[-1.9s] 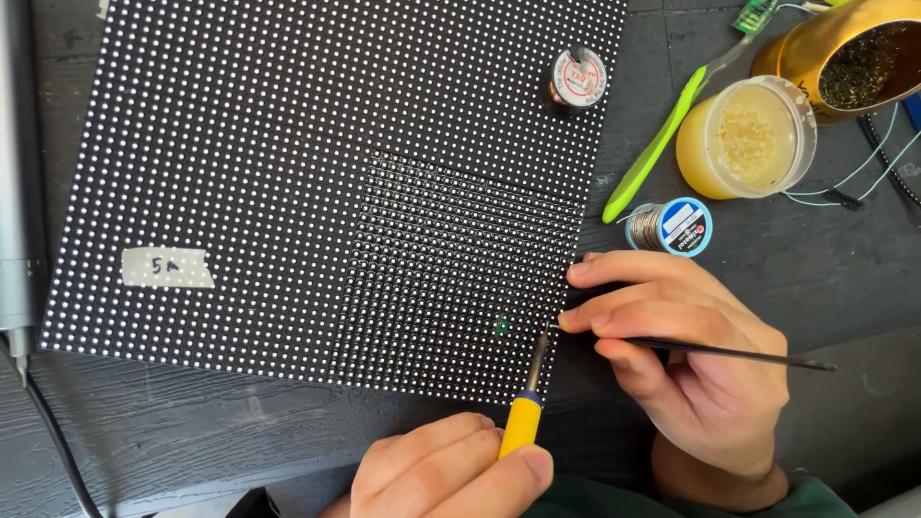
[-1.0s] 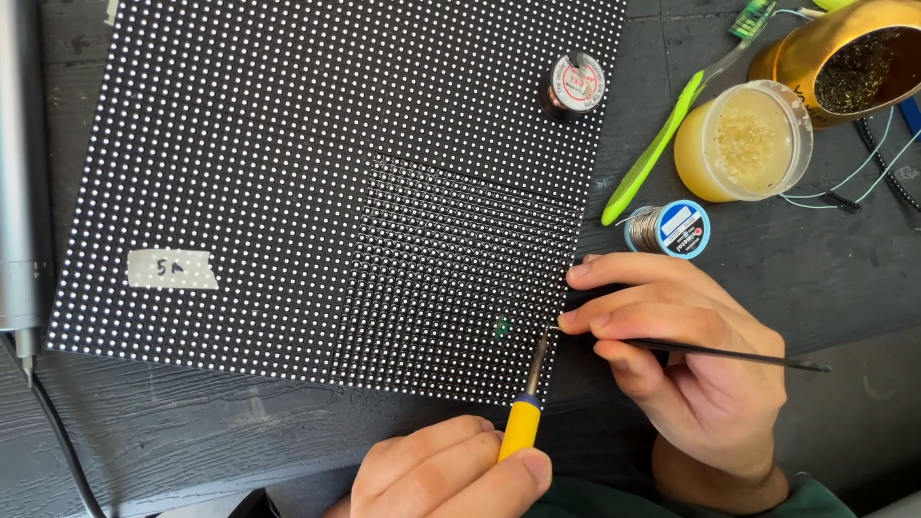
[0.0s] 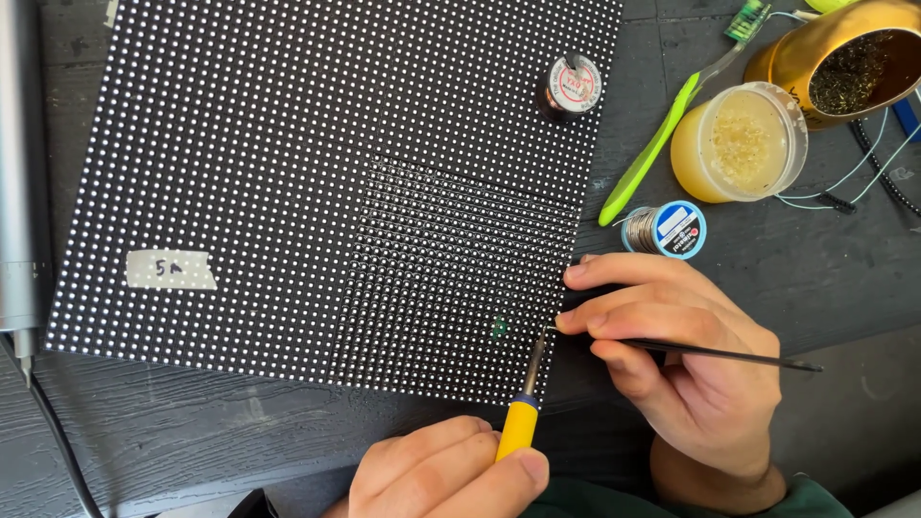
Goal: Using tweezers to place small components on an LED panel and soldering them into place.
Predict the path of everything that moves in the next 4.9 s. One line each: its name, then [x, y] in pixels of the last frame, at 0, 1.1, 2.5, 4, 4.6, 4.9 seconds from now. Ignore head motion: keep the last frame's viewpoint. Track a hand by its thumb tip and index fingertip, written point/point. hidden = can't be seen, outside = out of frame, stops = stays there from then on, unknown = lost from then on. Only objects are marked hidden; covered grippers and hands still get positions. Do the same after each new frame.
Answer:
left hand: [523, 448]/[530, 453] [519, 455]/[531, 454] [528, 454]/[537, 458] [516, 454]/[526, 460] [509, 469]/[519, 462] [507, 469]/[517, 462]

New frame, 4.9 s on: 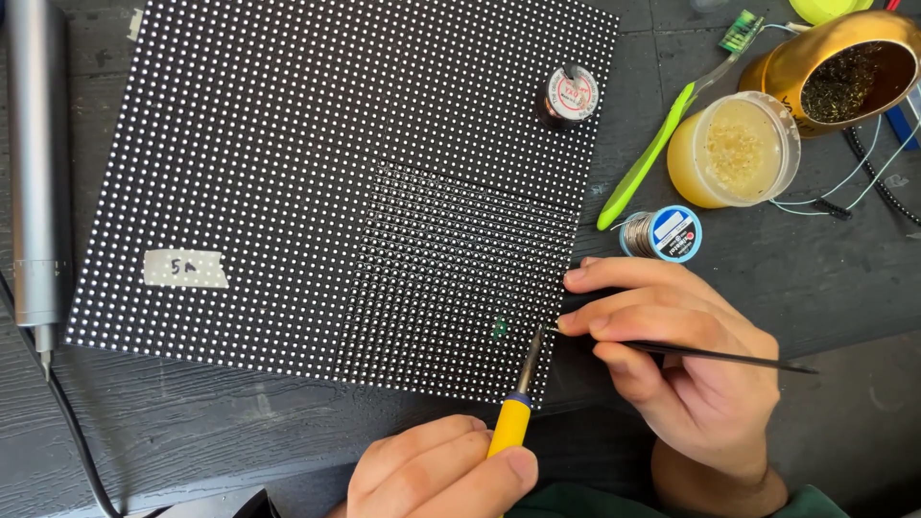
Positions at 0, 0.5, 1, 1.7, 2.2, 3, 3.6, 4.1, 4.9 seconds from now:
soldering iron with yellow and blue handle: [508, 430] [508, 425] outside hidden outside outside outside outside [914, 420]
black curved tweezers: [689, 351] [738, 503] outside hidden outside outside [725, 64] [447, 134] [447, 134]
blue spool of solder wire: [662, 235] [662, 235] [662, 235] [662, 235] [662, 235] [662, 235] [662, 235] [662, 235] [568, 192]
left hand: [510, 461]/[520, 455] outside/[497, 514] unknown
right hand: [610, 344]/[596, 333] [648, 454]/[649, 403] outside unknown

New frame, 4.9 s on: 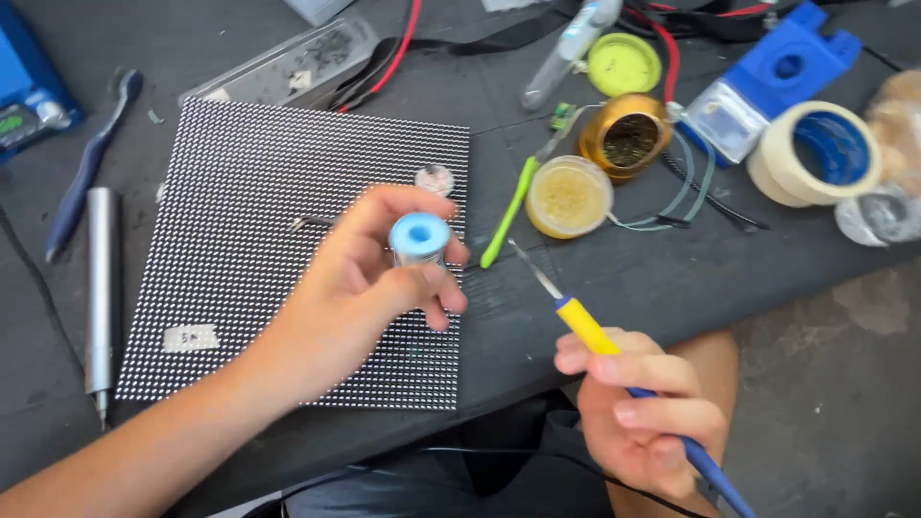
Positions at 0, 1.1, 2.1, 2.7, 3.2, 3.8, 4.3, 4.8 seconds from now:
soldering iron with yellow and blue handle: [593, 337] [573, 343] stops
blue spool of solder wire: [419, 245] [440, 309] stops
left hand: [444, 277]/[445, 224] [444, 318]/[426, 272] [441, 327]/[424, 280] stops
right hand: [679, 444]/[630, 419] [660, 413]/[612, 402] [652, 408]/[603, 400] stops

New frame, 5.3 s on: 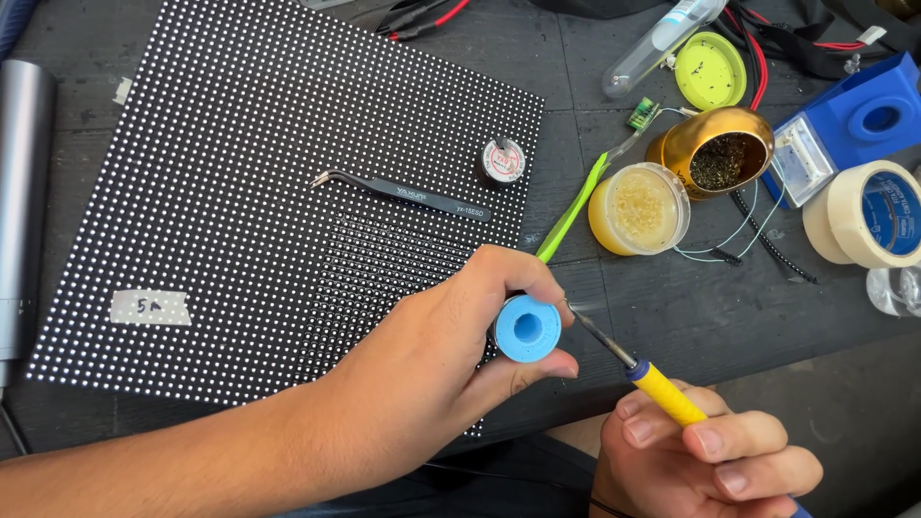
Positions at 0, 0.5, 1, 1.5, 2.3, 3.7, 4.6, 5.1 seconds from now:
soldering iron with yellow and blue handle: [673, 399] [678, 394] [710, 378] [703, 370] [875, 232] [751, 411] [676, 420] [666, 420]
blue spool of solder wire: [525, 328] [525, 327] [531, 325] [538, 223] [532, 238] [570, 478] [486, 322] [477, 329]
left hand: [567, 371]/[552, 302] [568, 372]/[549, 306] [575, 371]/[556, 306] [582, 285]/[565, 186] [595, 262]/[599, 218] [618, 503]/[627, 475] [554, 315]/[548, 319] [542, 320]/[531, 326]
right hand: [793, 503]/[718, 482] [803, 496]/[733, 473] [835, 460]/[771, 441] [833, 481]/[766, 450] outside/[873, 249] [679, 507]/[658, 457] outside/[704, 509] [809, 516]/[698, 501]

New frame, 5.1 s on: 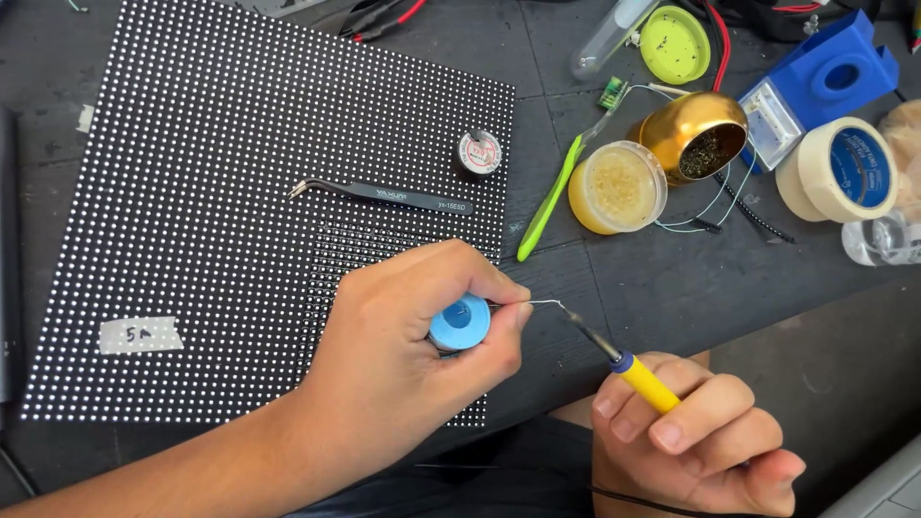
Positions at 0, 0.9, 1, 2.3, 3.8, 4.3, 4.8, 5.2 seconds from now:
blue spool of solder wire: [459, 322] [446, 325] [447, 325] [441, 328] [439, 331] [439, 330] [439, 329] [432, 318]
left hand: [522, 307]/[511, 314] [506, 314]/[487, 324] [505, 314]/[486, 324] [494, 322]/[477, 333] [490, 325]/[470, 340] [492, 324]/[472, 338] [491, 322]/[471, 336] [492, 308]/[471, 316]
right hand: [792, 466]/[689, 464] [777, 456]/[681, 464] [776, 455]/[680, 463] [774, 461]/[678, 464] stops

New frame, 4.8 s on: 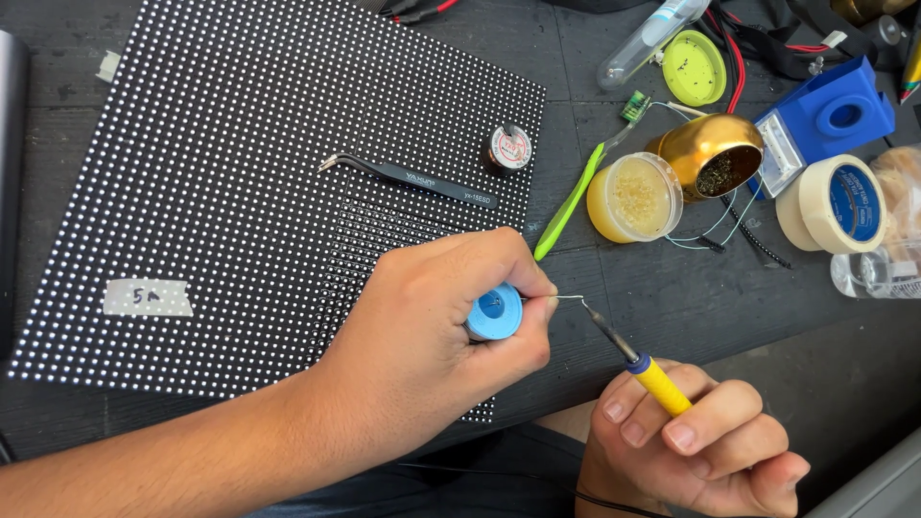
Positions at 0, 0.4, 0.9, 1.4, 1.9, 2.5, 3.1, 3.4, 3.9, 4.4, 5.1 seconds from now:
soldering iron with yellow and blue handle: [666, 391] [667, 382] [692, 346] [729, 396] [635, 503] [586, 507] [564, 483] [556, 464] [558, 456] [556, 464] [558, 450]
black curved tweezers: [413, 177] [413, 177] [413, 177] [491, 224] [592, 247] [534, 268] [521, 299] [519, 297] [522, 302] stops
blue spool of solder wire: [494, 311] [491, 298] [416, 71] hidden hidden [447, 101] stops
left hand: [543, 308]/[525, 320] [550, 294]/[530, 298] [444, 118]/[441, 46] [421, 181]/[412, 195] [488, 251]/[518, 233] [522, 312]/[533, 279] [505, 331]/[526, 308] [506, 325]/[521, 306] [502, 324]/[521, 309] [504, 321]/[525, 311] [499, 315]/[523, 310]
right hand: [800, 465]/[697, 468] [801, 467]/[701, 463] [672, 430]/[732, 449] outside/[752, 487] outside outside outside [535, 503]/[527, 507] [549, 495]/[528, 501] [549, 501]/[531, 508] [551, 483]/[537, 499]

